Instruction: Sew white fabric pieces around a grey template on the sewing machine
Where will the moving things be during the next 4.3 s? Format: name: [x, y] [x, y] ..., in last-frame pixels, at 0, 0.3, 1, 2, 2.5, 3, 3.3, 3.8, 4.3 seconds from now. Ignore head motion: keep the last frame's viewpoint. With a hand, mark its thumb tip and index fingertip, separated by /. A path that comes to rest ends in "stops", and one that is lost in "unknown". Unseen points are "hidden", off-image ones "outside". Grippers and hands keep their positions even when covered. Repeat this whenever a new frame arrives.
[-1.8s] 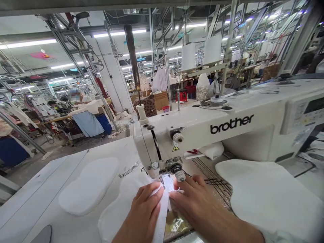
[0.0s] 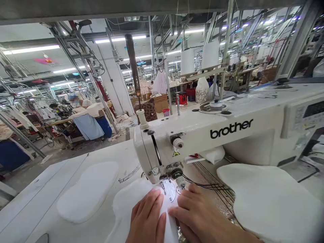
white fabric piece with stitched edge: [138, 212] [138, 210] [135, 215] [144, 229] [150, 214] [162, 216] [159, 213] [160, 216] [160, 221]
left hand: [160, 212]/[163, 196] [158, 210]/[162, 196] [159, 210]/[163, 195] [136, 207]/[134, 210] unknown
right hand: [181, 216]/[179, 225] [180, 214]/[175, 220] [181, 212]/[174, 221] [172, 205]/[162, 201] [175, 202]/[165, 200] [174, 202]/[168, 207] [175, 202]/[164, 197] [176, 202]/[167, 193] [171, 204]/[169, 209]

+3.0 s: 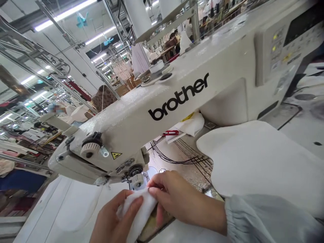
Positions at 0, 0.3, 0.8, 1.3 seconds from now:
left hand: [145, 194]/[140, 200] [138, 185]/[136, 185] [146, 191]/[140, 186] [139, 190]/[146, 193]
right hand: [150, 193]/[145, 200] [153, 191]/[144, 189] [154, 191]/[147, 185] [148, 195]/[147, 201]

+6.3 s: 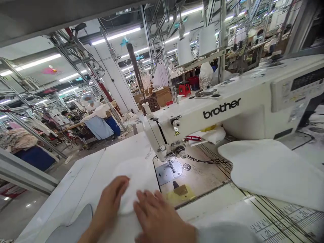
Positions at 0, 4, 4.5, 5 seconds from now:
white padding piece: [136, 182] hidden [186, 204] hidden
white shaped fabric piece: [271, 170] [298, 169] hidden [188, 219]
right hand: [140, 228]/[135, 207] [284, 139]/[277, 143] [310, 208]/[290, 211] [194, 170]/[195, 178]

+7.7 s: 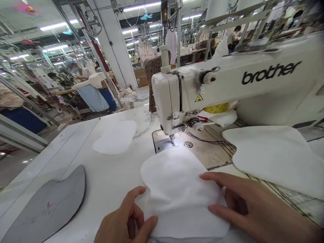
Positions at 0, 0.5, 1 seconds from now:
white shaped fabric piece: [181, 192] [176, 189] [174, 184]
right hand: [210, 203]/[200, 181] [213, 203]/[198, 186] [212, 203]/[198, 189]

